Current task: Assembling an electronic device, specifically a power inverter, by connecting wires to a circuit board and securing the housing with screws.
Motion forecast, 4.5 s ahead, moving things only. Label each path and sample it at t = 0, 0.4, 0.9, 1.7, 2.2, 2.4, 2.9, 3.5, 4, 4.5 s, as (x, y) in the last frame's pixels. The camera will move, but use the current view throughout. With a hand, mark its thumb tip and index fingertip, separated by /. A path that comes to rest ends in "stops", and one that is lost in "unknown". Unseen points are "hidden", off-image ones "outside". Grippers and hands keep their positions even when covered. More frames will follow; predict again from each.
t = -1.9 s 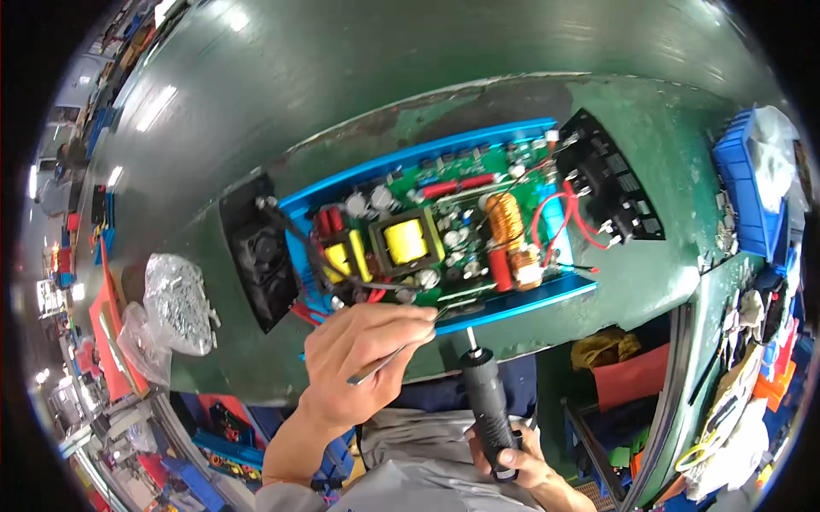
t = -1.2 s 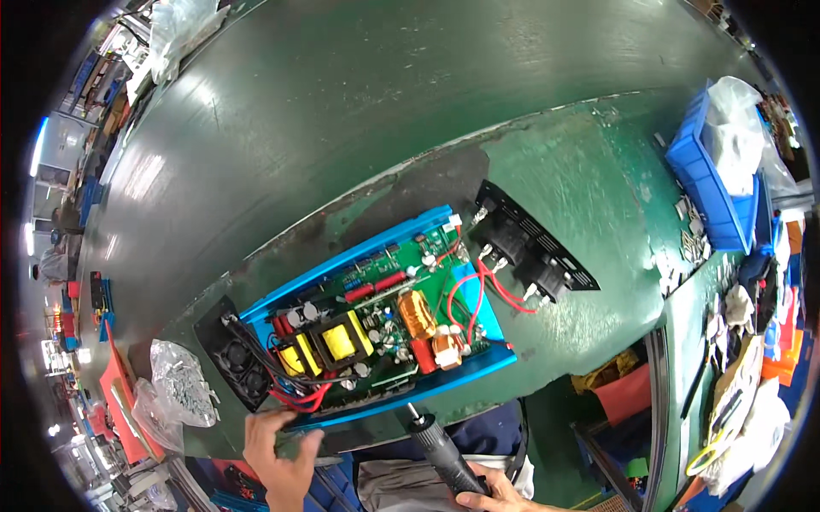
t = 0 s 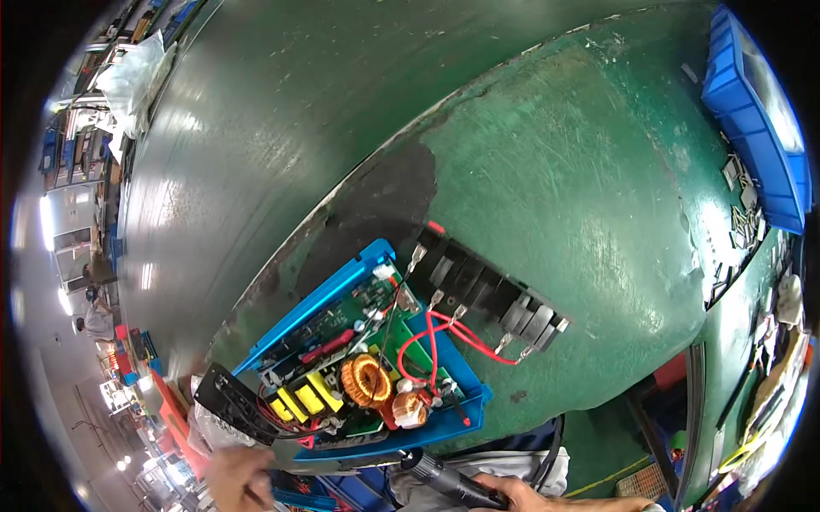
black electric screwdriver: (448, 480) (453, 479) (450, 479) (433, 476) (454, 482) (459, 476) (480, 466) (485, 473) (479, 473) (466, 478)
metal tweezers: (320, 387) (334, 285) (346, 294) (326, 305) (321, 407) (322, 433) (324, 478) (319, 469) (306, 475) (376, 475)
left hand: (252, 477)/(248, 461) (359, 280)/(379, 253) (374, 279)/(391, 268) (372, 288)/(387, 264) (379, 280)/(397, 266) (371, 273)/(375, 245) (337, 452)/(308, 443) (336, 444)/(315, 445) (331, 464)/(298, 458) (368, 452)/(361, 431)
right hand: outside/(460, 492) outside/(457, 487) outside/(457, 494) outside/(454, 502) outside/(458, 496) outside/(462, 492) (473, 505)/(474, 476) (473, 510)/(477, 482) (470, 510)/(473, 484) (481, 504)/(474, 490)

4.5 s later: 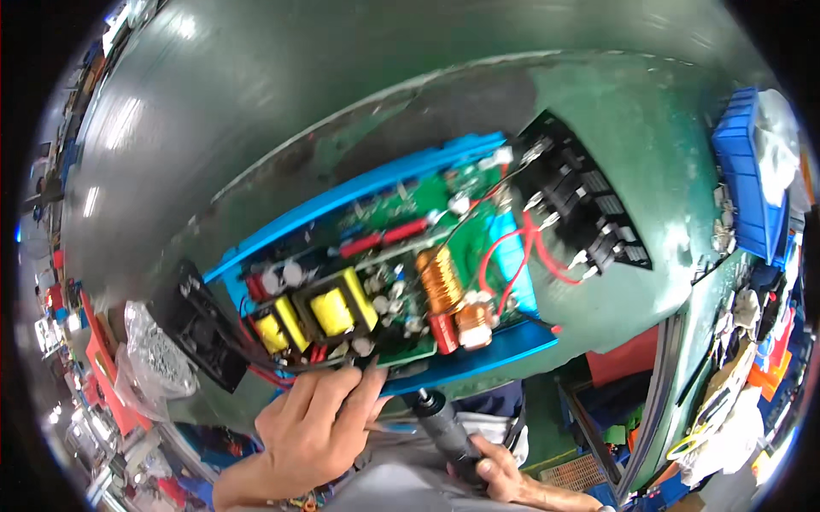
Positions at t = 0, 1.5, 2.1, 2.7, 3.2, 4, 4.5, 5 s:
black electric screwdriver: (451, 438) (687, 231) stops
metal tweezers: (384, 428) (302, 427) (287, 427) (289, 413) (183, 367) (333, 454) (317, 427) (344, 431)
black socket end panel: (579, 198) (579, 198) (447, 328) (597, 189) stops
left hand: (369, 399)/(372, 368) (301, 394)/(274, 389) (272, 395)/(263, 387) (312, 389)/(282, 382) (180, 367)/(171, 361) (351, 455)/(342, 438) (328, 441)/(334, 412) (358, 447)/(352, 421)
right hand: (472, 467)/(451, 453) (637, 279)/(658, 237) (516, 415)/(508, 418) (587, 339)/(605, 322) (499, 390)/(506, 384) (385, 446)/(370, 442) (437, 427)/(426, 414) (443, 428)/(430, 404)

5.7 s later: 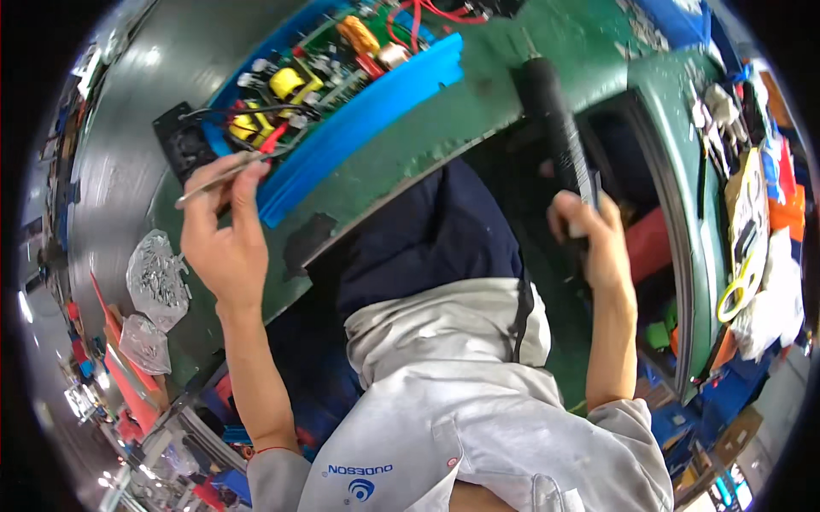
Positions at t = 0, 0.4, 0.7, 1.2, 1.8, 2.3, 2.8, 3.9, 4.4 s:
black electric screwdriver: (564, 141) (406, 241) (402, 241) (404, 252) (441, 256) (438, 257) (433, 259) (469, 248) (571, 109)
metal tweezers: (231, 174) (241, 156) (239, 162) (233, 163) (271, 179) (267, 186) (291, 163) (241, 205) hidden
black fan end panel: (183, 143) (183, 143) (183, 143) (183, 143) (183, 143) (183, 143) (183, 143) (183, 143) (211, 159)
left hand: (243, 170)/(237, 162) (259, 150)/(251, 139) (258, 153)/(248, 142) (265, 149)/(257, 148) (294, 170)/(277, 157) (294, 176)/(274, 161) (290, 185)/(280, 138) (237, 176)/(221, 150) (226, 182)/(200, 162)
right hand: (555, 204)/(550, 177) (435, 302)/(436, 254) (433, 299)/(434, 249) (457, 237)/(400, 287) (485, 244)/(429, 305) (495, 253)/(426, 307) (444, 309)/(443, 300) (513, 253)/(473, 276) (566, 148)/(568, 155)

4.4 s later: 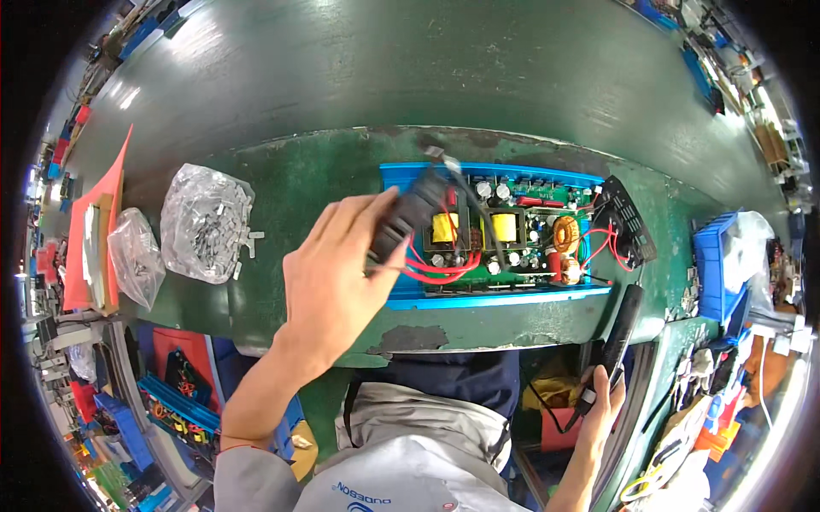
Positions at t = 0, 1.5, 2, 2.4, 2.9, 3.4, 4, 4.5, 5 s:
black electric screwdriver: (616, 343) (595, 382) (442, 380) (436, 378) (427, 378) (443, 406) stops
black fan end panel: (407, 218) (425, 192) stops
left hand: (404, 251)/(394, 209) (262, 246)/(258, 234) (392, 273)/(398, 263) (402, 267)/(405, 255) (397, 268)/(404, 262) (406, 293)/(417, 283) (404, 292)/(417, 282) (392, 327)/(421, 291) (393, 329)/(412, 298)
right hand: (600, 368)/(596, 369) (550, 402)/(551, 389) (450, 421)/(453, 399) (458, 413)/(446, 394) (460, 404)/(424, 409) (483, 414)/(426, 424) (484, 420)/(419, 426) (482, 425)/(421, 426) (472, 417)/(413, 418)

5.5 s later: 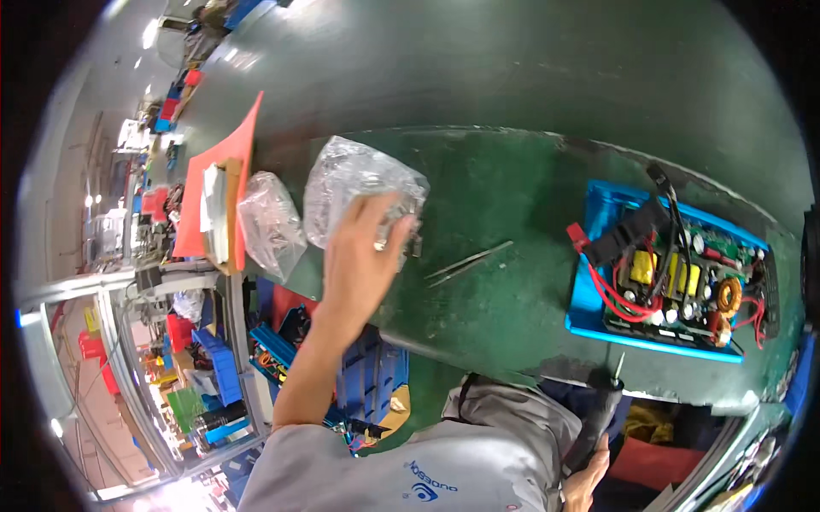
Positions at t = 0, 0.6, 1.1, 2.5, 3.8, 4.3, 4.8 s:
black electric screwdriver: (594, 420) (582, 404) (572, 388) (568, 378) (576, 417) (575, 417) (662, 424)
left hand: (415, 223)/(409, 203) (367, 190)/(364, 181) (642, 298)/(648, 288) (630, 279)/(635, 273) (600, 334)/(619, 319) (595, 337)/(619, 317) (714, 210)/(667, 182)
right hand: (600, 452)/(586, 430) (593, 441)/(584, 412) (585, 434)/(582, 408) (596, 426)/(578, 400) (615, 434)/(546, 422) (605, 428)/(542, 420) (658, 458)/(648, 420)

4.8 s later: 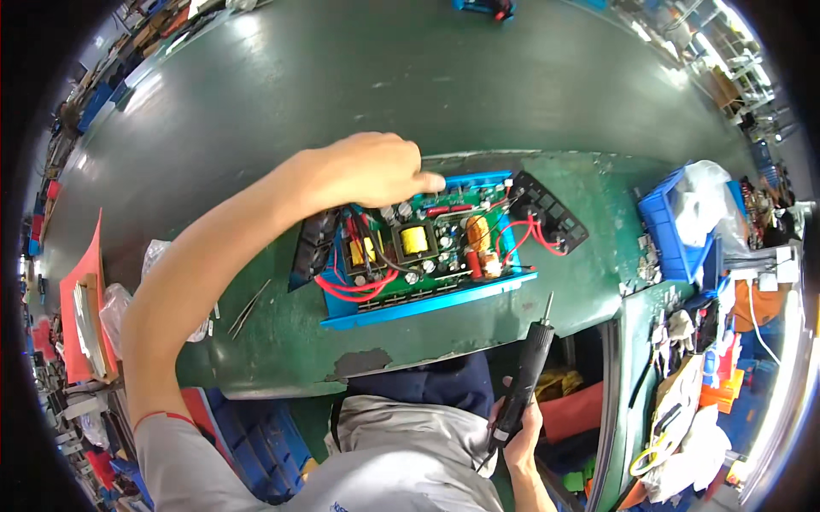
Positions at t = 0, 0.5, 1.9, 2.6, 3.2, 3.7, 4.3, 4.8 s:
blue inverter housing with circuit board: (423, 246) (437, 255) (409, 246) stops
black electric screwdriver: (525, 378) (578, 299) (579, 243) (579, 243) (579, 243) (579, 243) (556, 289) (431, 376)
metal tweezers: (249, 308) (249, 308) (249, 308) (262, 316) (220, 357) (325, 326) (361, 295) (368, 275)
black socket end panel: (548, 212) (513, 168) (271, 233) (271, 233) (271, 233) (271, 233) (271, 233) hidden
black fan end panel: (314, 247) (373, 333) (518, 210) (518, 210) (518, 210) (518, 210) (518, 210) hidden
small metal clip: hidden hidden hidden (217, 290) (274, 323) (391, 329) hidden hidden
left hand: (433, 183)/(387, 184) (404, 206)/(364, 241) (339, 344)/(359, 346) (264, 331)/(257, 327) (239, 355)/(243, 342) (338, 330)/(335, 313) (377, 291)/(377, 285) (383, 273)/(378, 260)
right hand: (530, 405)/(505, 381) (564, 337)/(581, 313) (549, 263)/(552, 237) (225, 292)/(220, 284) (279, 321)/(274, 313) (406, 327)/(395, 312) (550, 331)/(578, 308) (444, 413)/(452, 389)

